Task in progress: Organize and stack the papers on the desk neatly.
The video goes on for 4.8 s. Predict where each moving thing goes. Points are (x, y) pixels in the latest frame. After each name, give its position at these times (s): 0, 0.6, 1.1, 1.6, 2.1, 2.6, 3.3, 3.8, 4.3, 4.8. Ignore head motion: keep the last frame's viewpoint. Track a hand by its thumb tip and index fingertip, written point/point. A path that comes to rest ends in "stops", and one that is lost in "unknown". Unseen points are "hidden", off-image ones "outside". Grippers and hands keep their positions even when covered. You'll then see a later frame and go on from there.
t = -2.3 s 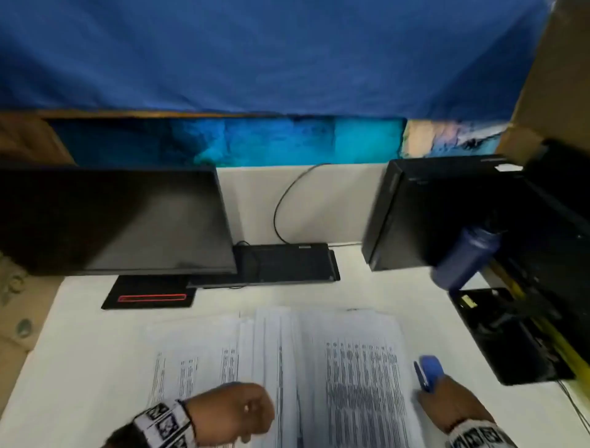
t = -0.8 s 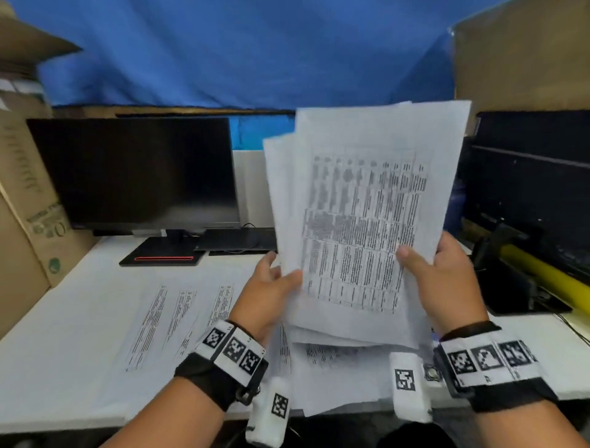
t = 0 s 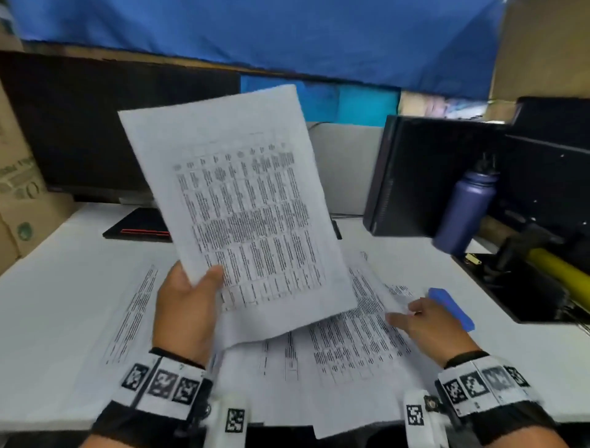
main stack of printed papers: (242, 217) (180, 235) (274, 248) (327, 260) (269, 240) (102, 245) (106, 258) (103, 262) (203, 243) (336, 224)
set of printed sheets: (355, 337) (380, 245) (343, 221) hidden hidden hidden hidden hidden hidden hidden
set of printed sheets: hidden (306, 395) (306, 395) (306, 395) (306, 395) (306, 395) (271, 326) (261, 298) (316, 228) hidden
left hand: (222, 267)/(222, 252) (164, 274)/(157, 253) (229, 262)/(258, 263) (264, 292)/(252, 263) (216, 273)/(222, 261) (69, 300)/(68, 302) (79, 315)/(83, 295) (73, 316)/(76, 295) (179, 274)/(184, 254) (256, 285)/(260, 263)
right hand: (384, 314)/(401, 314) (435, 268)/(431, 263) (378, 277)/(374, 268) (378, 283)/(379, 251) (365, 286)/(356, 270) (368, 338)/(378, 339) (343, 330)/(345, 326) (357, 282)/(355, 283) (391, 256)/(385, 232) (376, 268)/(392, 237)

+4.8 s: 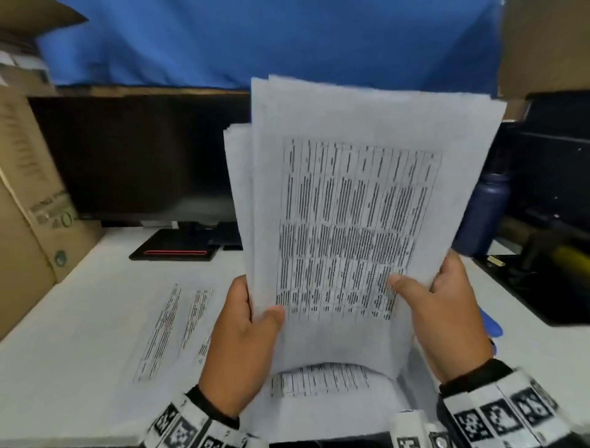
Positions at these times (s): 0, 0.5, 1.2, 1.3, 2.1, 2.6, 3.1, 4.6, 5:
main stack of printed papers: (350, 236) (335, 281) (460, 219) (447, 221) (422, 230) (350, 262) (326, 295) (422, 244) (421, 247)
set of printed sheets: (323, 388) (323, 388) (323, 388) (354, 362) (275, 261) hidden hidden hidden hidden
set of printed sheets: hidden hidden hidden hidden (281, 376) (281, 376) (281, 376) (281, 376) (248, 298)
left hand: (277, 299)/(279, 278) (270, 292)/(276, 288) (278, 352)/(251, 344) (275, 348)/(263, 335) (208, 249)/(208, 243) (258, 282)/(263, 271) (251, 332)/(241, 288) (243, 342)/(218, 299) (210, 292)/(216, 291)
right hand: (394, 277)/(407, 245) (377, 304)/(372, 289) (490, 239)/(498, 224) (485, 242)/(493, 227) (455, 251)/(462, 223) (385, 269)/(391, 250) (394, 308)/(381, 276) (456, 266)/(462, 242) (453, 269)/(458, 247)

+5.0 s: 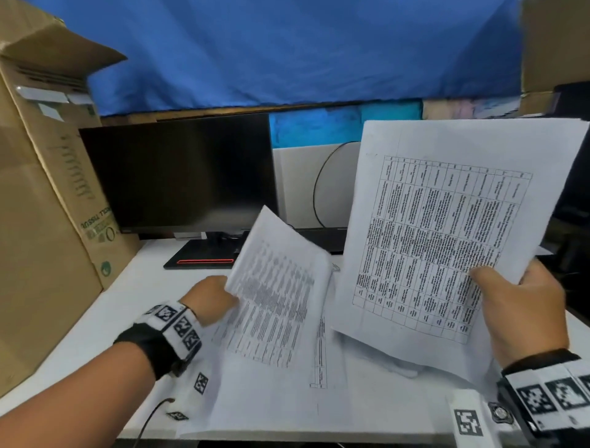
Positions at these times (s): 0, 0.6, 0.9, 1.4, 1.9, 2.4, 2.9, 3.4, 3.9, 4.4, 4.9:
main stack of printed papers: (441, 248) (430, 251) (428, 249) (408, 261) (360, 265) (351, 292) (351, 298) (405, 262) (403, 267) (408, 265) (417, 272)
set of printed sheets: (272, 300) (281, 337) (280, 348) (265, 262) (258, 195) hidden hidden hidden hidden hidden hidden
set of printed sheets: (200, 317) (200, 317) (200, 317) (200, 317) (200, 317) (200, 317) (200, 317) (200, 317) (226, 341) (191, 291) (241, 207)
left hand: (237, 296)/(243, 296) (251, 336)/(239, 329) (247, 338)/(242, 327) (231, 275)/(237, 259) (260, 266)/(275, 261) (282, 304)/(281, 276) (289, 314)/(296, 289) (222, 351)/(202, 324) (201, 327)/(179, 322) (175, 285)/(179, 275) (187, 238)/(202, 215)
right hand: (476, 269)/(479, 246) (463, 277)/(464, 250) (462, 275)/(465, 249) (451, 281)/(448, 253) (406, 291)/(392, 275) (408, 295)/(411, 265) (384, 301)/(393, 283) (425, 271)/(439, 250) (431, 276)/(441, 252) stops

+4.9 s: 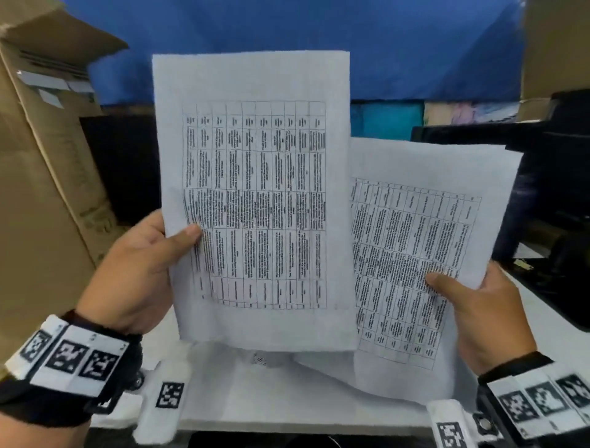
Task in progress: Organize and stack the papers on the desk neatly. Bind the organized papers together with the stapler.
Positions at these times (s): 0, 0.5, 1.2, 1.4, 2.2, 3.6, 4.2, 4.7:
blue stapler: (501, 324) (501, 324) (501, 324) (501, 324) (501, 324) (455, 237) (390, 262) (515, 220)
main stack of printed papers: (415, 272) (345, 278) (351, 285) (344, 288) (320, 281) (341, 360) (309, 320) (345, 244)
set of printed sheets: (256, 203) (345, 271) hidden hidden hidden hidden hidden hidden
left hand: (191, 233)/(205, 211) (289, 291)/(292, 270) (286, 310)/(276, 286) (283, 316)/(280, 291) (258, 307)/(269, 298) (265, 363)/(264, 356) (271, 255)/(272, 267) (287, 231)/(198, 145)
right hand: (428, 276)/(439, 253) (410, 267)/(392, 271) (422, 302)/(410, 277) (425, 299)/(408, 281) (404, 285)/(397, 278) (406, 264)/(413, 240) (360, 297)/(370, 269) (437, 242)/(465, 232)

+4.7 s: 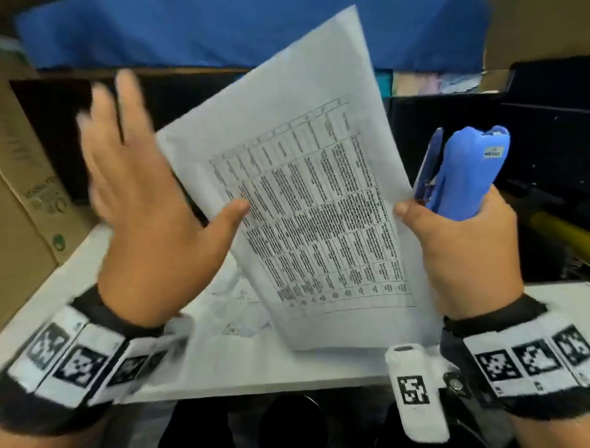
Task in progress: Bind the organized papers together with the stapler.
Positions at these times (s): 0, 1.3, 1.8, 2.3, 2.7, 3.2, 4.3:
blue stapler: (464, 176) (435, 231) (425, 234) (421, 235) (422, 236) (505, 192) (485, 213)
main stack of printed papers: (309, 208) (301, 254) (302, 256) (301, 257) (302, 259) (270, 283) (352, 328)
left hand: (246, 194)/(142, 100) (238, 262)/(247, 242) (226, 265)/(244, 255) (230, 262)/(240, 258) (228, 262)/(245, 262) (219, 242)/(230, 241) (320, 294)/(308, 301)
right hand: (396, 202)/(421, 191) (388, 244)/(390, 221) (377, 259)/(378, 236) (380, 256)/(377, 235) (367, 252)/(379, 241) (440, 202)/(440, 199) (527, 211)/(420, 220)

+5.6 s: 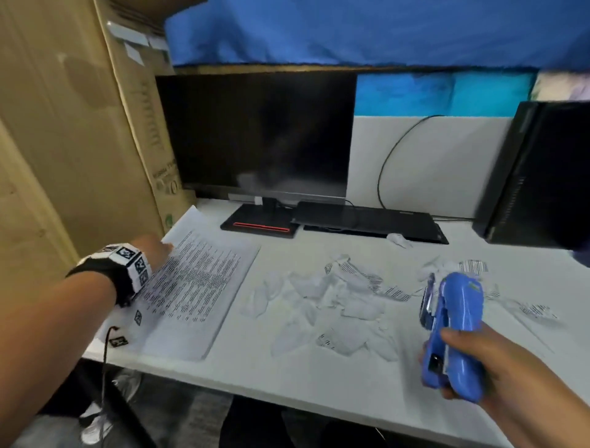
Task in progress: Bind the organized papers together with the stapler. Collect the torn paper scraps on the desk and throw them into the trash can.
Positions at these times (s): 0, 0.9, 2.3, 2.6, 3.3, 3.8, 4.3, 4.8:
blue stapler: (454, 333) (265, 255) stops
main stack of printed papers: (189, 282) (191, 265) stops
torn printed paper scrap: (537, 312) (537, 312) (537, 312) (537, 312) (445, 211) (439, 212) (432, 212) (497, 338)
small crumpled paper scrap: (398, 240) (398, 240) (398, 240) (398, 240) (398, 240) (387, 239) (430, 214) hidden
torn white paper scrap: (309, 285) (309, 285) (309, 285) (309, 285) (323, 281) (299, 248) (291, 259) (285, 318)
left hand: (170, 246)/(157, 254) (212, 347)/(214, 322) (272, 294)/(271, 271) (266, 287)/(277, 277) (319, 294)/(304, 283) (315, 240)/(308, 253) (291, 260)/(303, 251) (288, 348)/(271, 325)
right hand: (435, 347)/(423, 337) (251, 242)/(255, 249) (498, 255)/(510, 256) (482, 261)/(484, 248) (446, 209)/(438, 208) (397, 252)/(400, 254) (422, 217)/(418, 221) (476, 360)/(505, 353)

